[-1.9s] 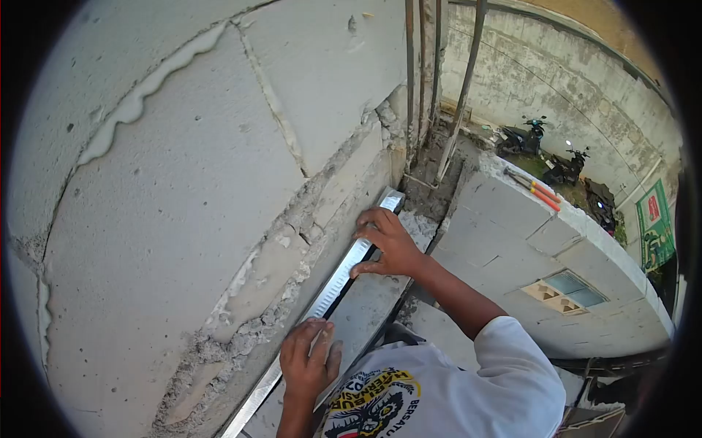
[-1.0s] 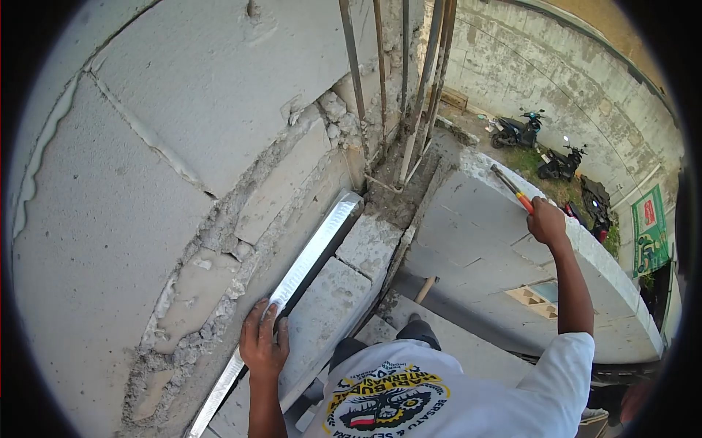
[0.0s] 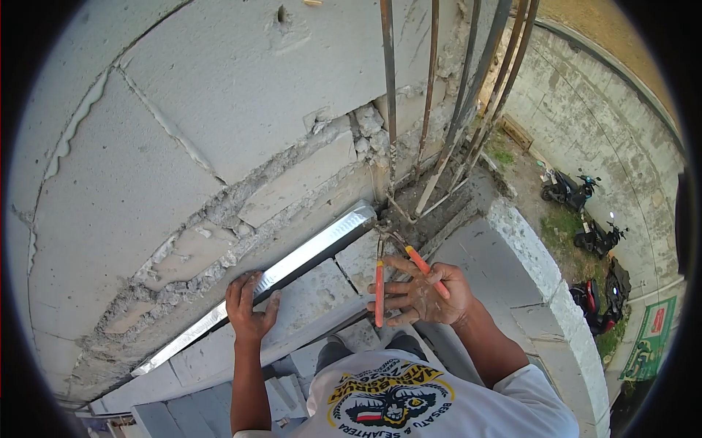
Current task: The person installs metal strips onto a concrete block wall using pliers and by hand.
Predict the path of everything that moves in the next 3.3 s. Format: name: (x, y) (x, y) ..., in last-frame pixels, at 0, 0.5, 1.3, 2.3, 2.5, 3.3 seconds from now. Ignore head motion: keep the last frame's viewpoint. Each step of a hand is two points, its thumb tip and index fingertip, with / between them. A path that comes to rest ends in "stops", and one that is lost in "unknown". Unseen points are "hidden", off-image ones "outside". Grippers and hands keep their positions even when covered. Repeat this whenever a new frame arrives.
pliers with orange and yellow handles: (394, 256) (397, 252) (385, 246) (374, 263) (378, 269) (382, 264)
long shiny metal strip: (258, 287) (261, 283) (261, 283) (247, 295) stops
left hand: (274, 294)/(261, 279) (381, 272)/(382, 275) (354, 263)/(360, 260) (300, 269)/(302, 248) (302, 269)/(302, 248) (374, 278)/(374, 276)
right hand: (429, 278)/(381, 264) (444, 261)/(386, 251) (412, 238)/(369, 262) (375, 272)/(377, 267) (387, 276)/(378, 271) (426, 255)/(391, 262)

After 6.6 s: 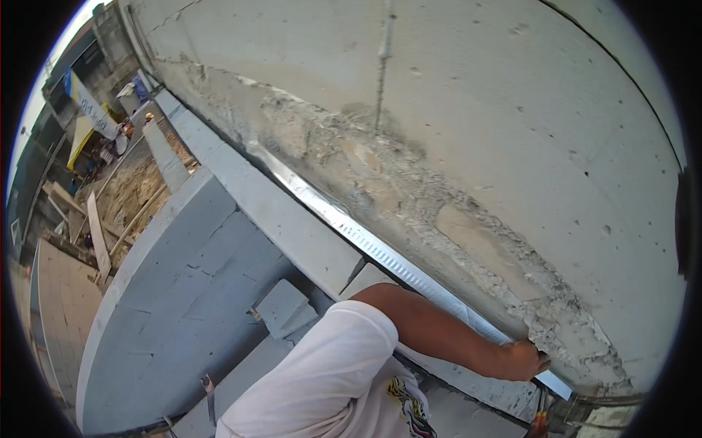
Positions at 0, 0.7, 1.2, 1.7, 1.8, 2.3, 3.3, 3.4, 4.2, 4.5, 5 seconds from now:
pliers with orange and yellow handles: (541, 416) (527, 409) (556, 420) (559, 420) (550, 415) (550, 417) hidden hidden (542, 415) (558, 435) (536, 425)
long shiny metal strip: (406, 272) (501, 345) (502, 345) (496, 345) (494, 343) (493, 344) (497, 347) (498, 347) (494, 348) (496, 344) (502, 348)
left hand: (524, 367)/(549, 360) (521, 359)/(552, 364) (514, 357)/(546, 364) (506, 356)/(540, 364) (502, 356)/(537, 365) (503, 365)/(537, 365) (502, 367)/(535, 364) (502, 368)/(535, 364) (503, 368)/(516, 371) (504, 366)/(514, 367) (508, 371)/(514, 374)
right hand: (528, 426)/(541, 422) (516, 425)/(528, 427) (527, 424)/(531, 433) (530, 422)/(531, 433) (536, 422)/(531, 435) (538, 424)/outside outside unknown

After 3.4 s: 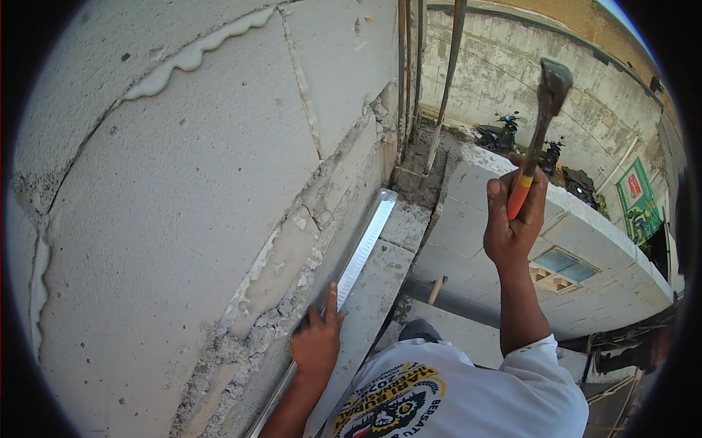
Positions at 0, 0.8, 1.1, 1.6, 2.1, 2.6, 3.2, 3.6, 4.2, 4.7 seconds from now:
pliers with orange and yellow handles: (530, 164) (413, 222) (440, 196) (425, 230) (480, 194) (466, 189) (403, 252) (411, 267) (384, 287) (354, 314)
long shiny metal strip: (307, 347) (309, 349) (306, 347) (311, 338) (321, 318) (320, 318) (318, 326) (296, 371) (290, 374) (283, 398)
left hand: (341, 317)/(332, 284) (339, 320)/(341, 305) (337, 319)/(338, 305) (343, 312)/(346, 305) (358, 273)/(364, 254) (359, 272)/(363, 256) (369, 281)/(361, 276) (312, 353)/(301, 348) (309, 367)/(292, 361) (304, 384)/(281, 388)
right hand: (482, 186)/(499, 171) (433, 248)/(437, 232) (438, 232)/(446, 212) (434, 249)/(435, 239) (487, 215)/(466, 210) (451, 229)/(455, 213) (424, 263)/(426, 250) (432, 279)/(433, 272) (409, 296)/(407, 283) (383, 308)/(376, 303)

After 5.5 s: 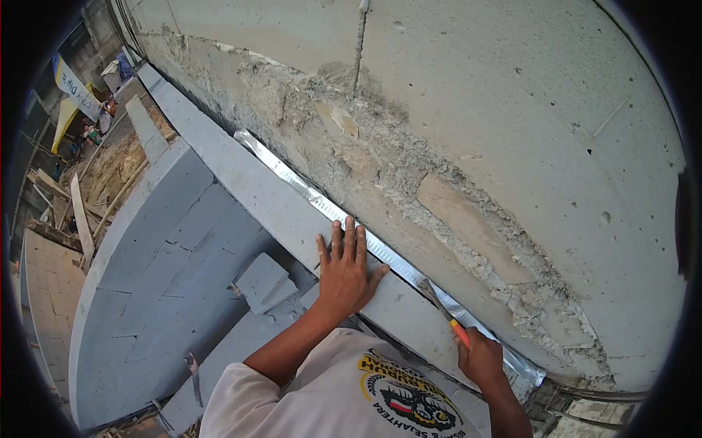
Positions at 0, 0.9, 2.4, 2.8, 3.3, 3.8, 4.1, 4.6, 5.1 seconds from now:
pliers with orange and yellow handles: (451, 320) (313, 198) (269, 162) (342, 209) (440, 309) (438, 299) (429, 295) (447, 311) (442, 314)
long shiny metal strip: (378, 249) (358, 233) (337, 219) (346, 227) (369, 241) (354, 233) hidden hidden hidden
left hand: (385, 265)/(359, 227) (375, 267)/(360, 228) (372, 278)/(363, 237) (377, 273)/(359, 231) (385, 272)/(359, 226) (383, 271)/(355, 227) unknown
right hand: (460, 341)/(468, 334) (326, 233)/(331, 210) (280, 181)/(292, 175) (348, 238)/(347, 222) (447, 327)/(450, 315) (444, 323)/(448, 316) (436, 312)/(435, 300) (437, 322)/(444, 312) (435, 323)/(442, 314)

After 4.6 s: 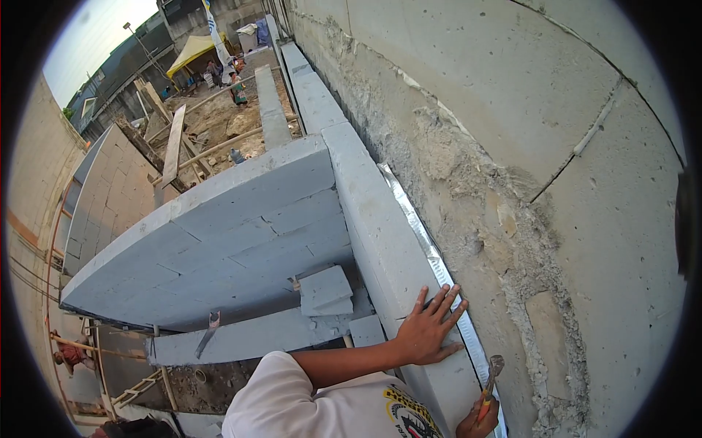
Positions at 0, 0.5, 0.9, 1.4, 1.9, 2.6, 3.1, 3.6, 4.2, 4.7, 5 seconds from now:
pliers with orange and yellow handles: (487, 396) (483, 397) (482, 398) (482, 437) outside outside outside outside outside hidden hidden
long shiny metal strip: hidden hidden (456, 308) (458, 309) (502, 400) (500, 424) (499, 423) outside outside outside outside
right hand: (475, 402)/(484, 396) (473, 403)/(483, 397) (473, 404)/(482, 399) (474, 434)/(477, 434) outside outside outside outside outside unknown

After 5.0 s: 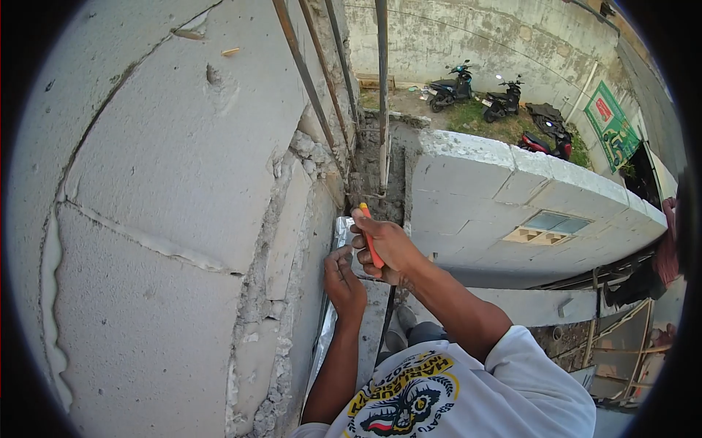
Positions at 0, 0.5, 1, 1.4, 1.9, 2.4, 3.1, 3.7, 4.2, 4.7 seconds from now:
pliers with orange and yellow handles: (363, 208) (370, 214) (404, 194) (388, 200) (368, 216) (388, 221) (404, 202) (415, 226) (426, 152) (411, 159)
long shiny metal strip: (324, 341) (324, 335) (323, 336) (324, 335) (324, 333) (323, 329) (324, 331) (325, 328) stops
left hand: (344, 259)/(346, 251) (346, 257)/(348, 250) (347, 257)/(349, 250) (346, 257)/(348, 250) (346, 257)/(347, 249) (345, 258)/(348, 250) (350, 255)/(349, 249) (355, 261)/(350, 254) stops
right hand: (356, 211)/(356, 232) (359, 233)/(354, 242) (370, 242)/(384, 205) (366, 236)/(374, 219) (363, 235)/(366, 233) (387, 245)/(389, 241) (410, 232)/(419, 213) (426, 243)/(433, 238) (432, 168)/(436, 159) (435, 179)/(433, 171)

